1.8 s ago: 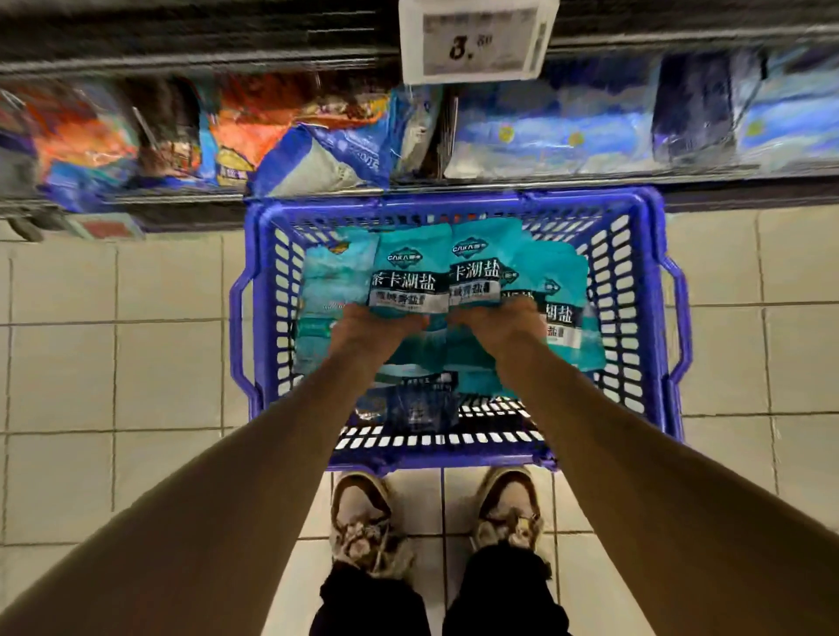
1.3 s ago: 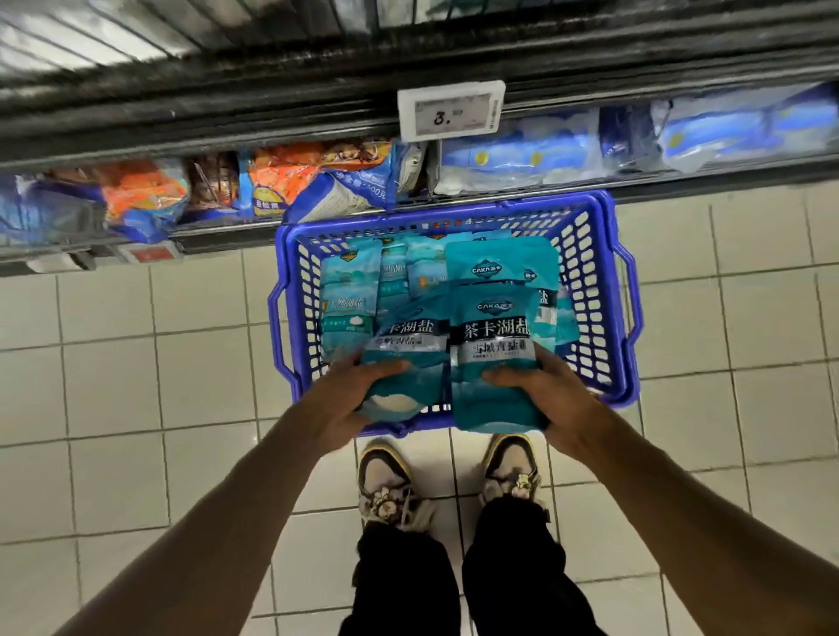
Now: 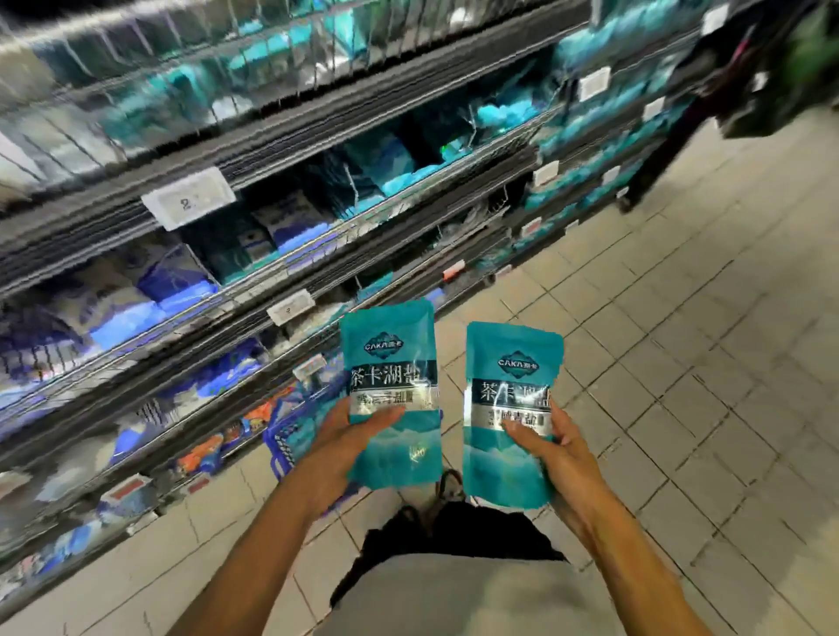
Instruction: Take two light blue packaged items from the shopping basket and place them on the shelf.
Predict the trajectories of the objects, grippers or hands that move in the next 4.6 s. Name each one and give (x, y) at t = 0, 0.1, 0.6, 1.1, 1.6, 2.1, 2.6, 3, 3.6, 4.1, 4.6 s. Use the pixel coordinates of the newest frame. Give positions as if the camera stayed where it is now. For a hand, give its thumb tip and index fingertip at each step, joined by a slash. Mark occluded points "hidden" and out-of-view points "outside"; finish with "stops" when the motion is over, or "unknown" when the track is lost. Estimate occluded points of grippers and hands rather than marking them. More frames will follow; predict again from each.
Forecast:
teal salt pouch: (392, 393) (424, 381) (666, 355) (786, 267) (832, 134) outside outside outside outside outside outside
teal salt pouch: (511, 414) (552, 422) (835, 443) outside outside outside outside outside outside outside outside
left hand: (409, 411)/(396, 388) (432, 393)/(421, 376) (666, 366)/(659, 346) (781, 279)/(777, 264) (826, 146)/(823, 140) outside outside outside outside outside outside
right hand: (506, 430)/(506, 400) (544, 432)/(541, 408) (815, 435)/(777, 433) outside outside outside outside outside outside outside outside

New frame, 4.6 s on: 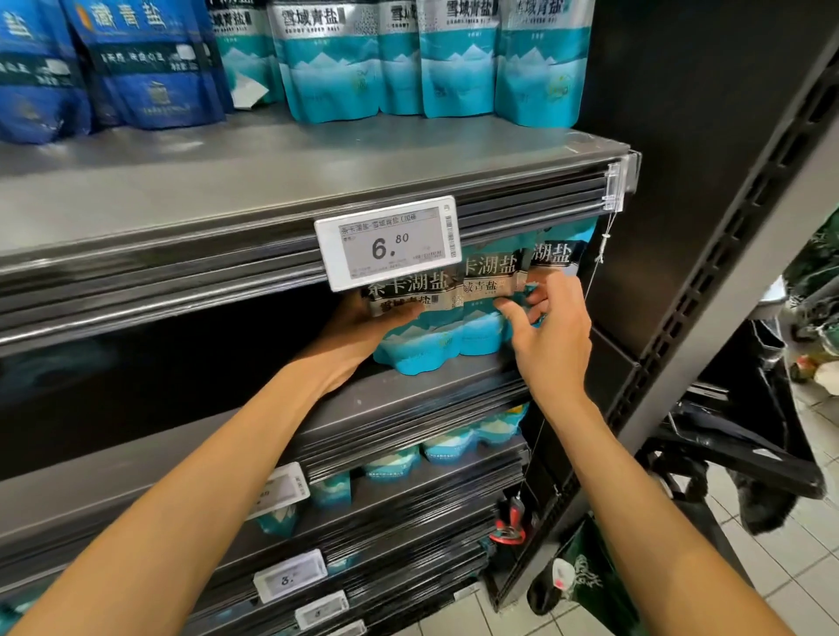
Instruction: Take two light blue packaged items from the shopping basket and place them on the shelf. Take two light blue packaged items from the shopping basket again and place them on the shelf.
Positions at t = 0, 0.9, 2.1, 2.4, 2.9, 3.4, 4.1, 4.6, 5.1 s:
left hand: (418, 314)/(396, 275) (226, 414)/(247, 404) outside outside unknown
right hand: (504, 300)/(528, 299) (448, 418)/(447, 433) outside outside outside outside unknown

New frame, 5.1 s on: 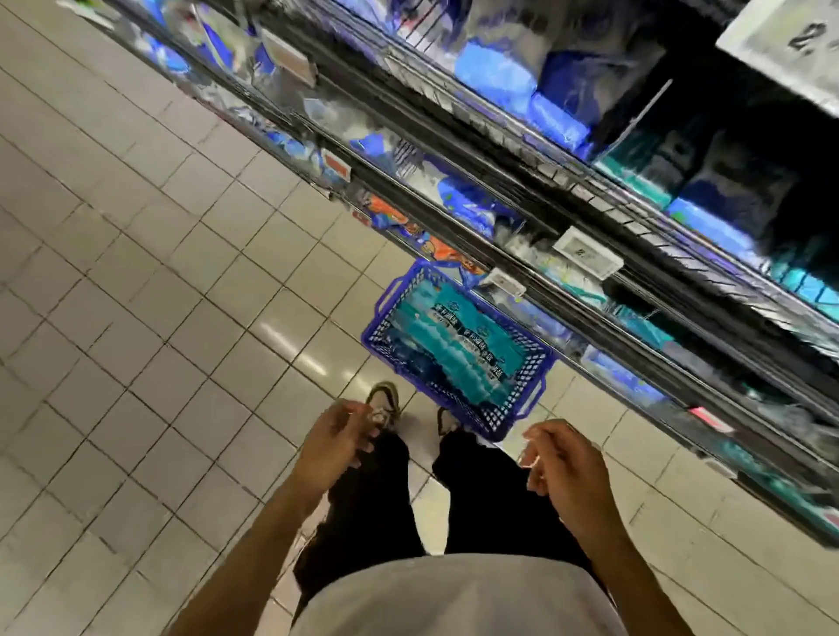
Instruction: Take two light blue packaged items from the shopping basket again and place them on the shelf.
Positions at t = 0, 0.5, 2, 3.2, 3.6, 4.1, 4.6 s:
teal salt pouch: (437, 327) (437, 327) (420, 354) (553, 432) outside outside outside
teal salt pouch: (467, 350) (467, 350) (462, 389) outside outside outside outside
left hand: (360, 410)/(372, 414) (405, 369)/(405, 367) (421, 371)/(423, 364) (603, 435)/(579, 394) outside outside outside
right hand: (535, 433)/(525, 444) (466, 390)/(467, 392) (460, 383)/(461, 381) outside/(705, 610) outside outside unknown

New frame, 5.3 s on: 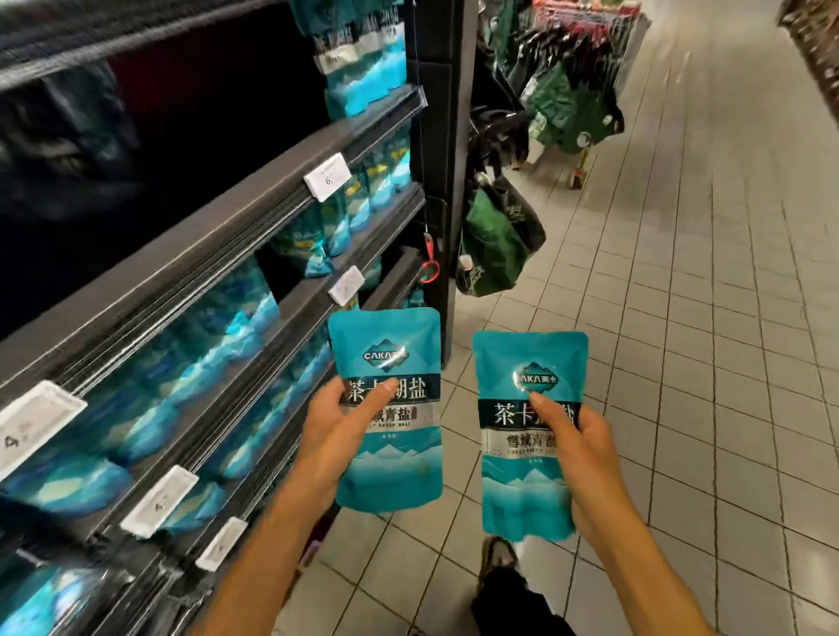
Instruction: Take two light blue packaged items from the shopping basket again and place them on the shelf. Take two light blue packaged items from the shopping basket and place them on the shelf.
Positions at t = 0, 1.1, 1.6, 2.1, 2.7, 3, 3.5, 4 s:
teal salt pouch: (388, 409) (274, 106) (266, 101) (287, 89) (296, 87) (296, 95) (300, 87) (300, 85)
teal salt pouch: (528, 434) (358, 76) (318, 68) (326, 70) (330, 65) stops
left hand: (392, 388)/(384, 380) (272, 81)/(273, 89) (255, 87)/(254, 80) (299, 92)/(285, 67) (312, 79)/(285, 71) (315, 88)/(278, 83) (311, 104)/(266, 85) (269, 134)/(256, 151)
right hand: (537, 409)/(530, 406) (345, 68)/(345, 72) (306, 76)/(303, 54) (326, 104)/(347, 99) (335, 96)/(354, 94) (336, 97)/(353, 94) (367, 88)/(366, 90) (357, 147)/(354, 153)

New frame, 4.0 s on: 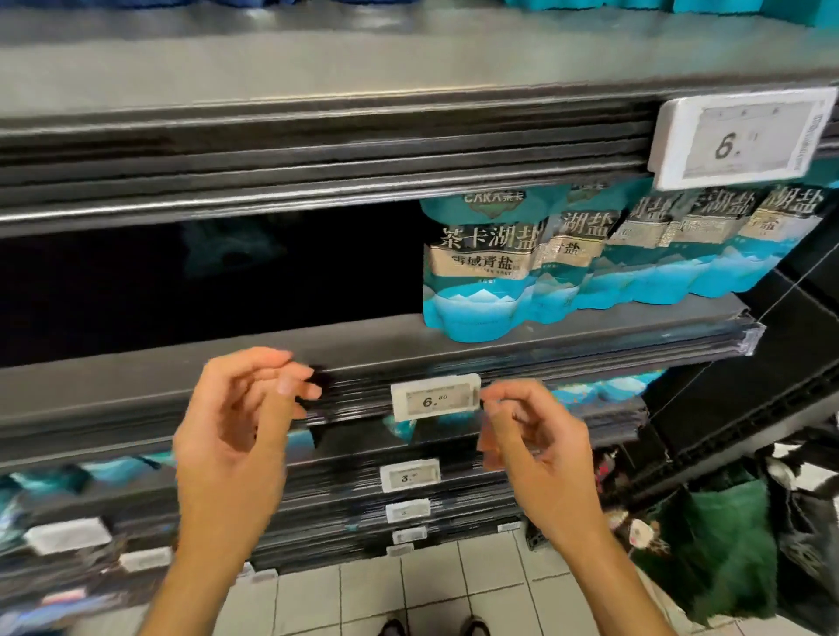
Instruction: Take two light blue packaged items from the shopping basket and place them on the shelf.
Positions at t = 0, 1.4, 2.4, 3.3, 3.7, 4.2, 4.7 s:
left hand: (286, 370)/(289, 356) outside outside unknown
right hand: (491, 404)/(482, 404) outside outside outside outside outside outside

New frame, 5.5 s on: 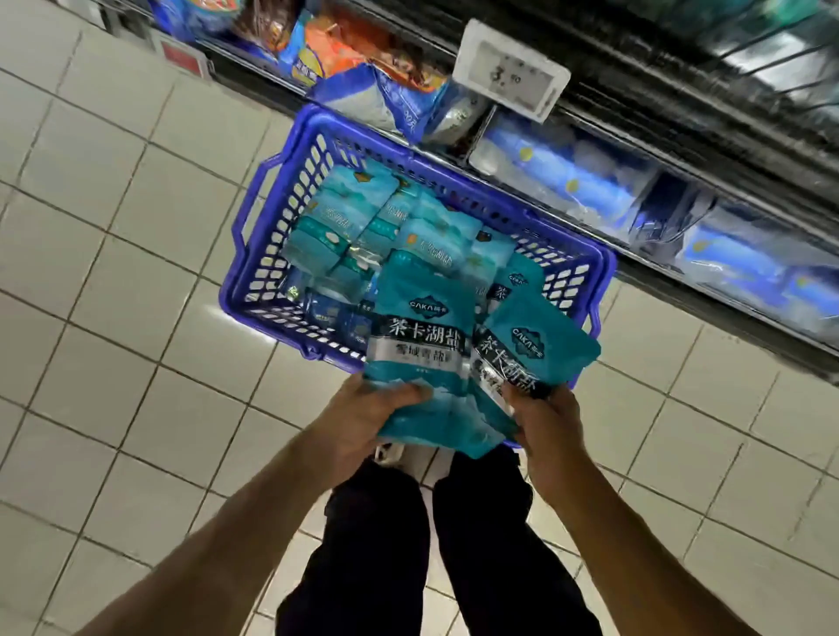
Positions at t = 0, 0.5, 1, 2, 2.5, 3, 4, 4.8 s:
teal salt pouch: (419, 349) (202, 566) hidden hidden hidden hidden hidden hidden
teal salt pouch: (522, 367) outside hidden hidden hidden hidden hidden hidden
left hand: (431, 395)/(432, 377) outside/(305, 610) unknown

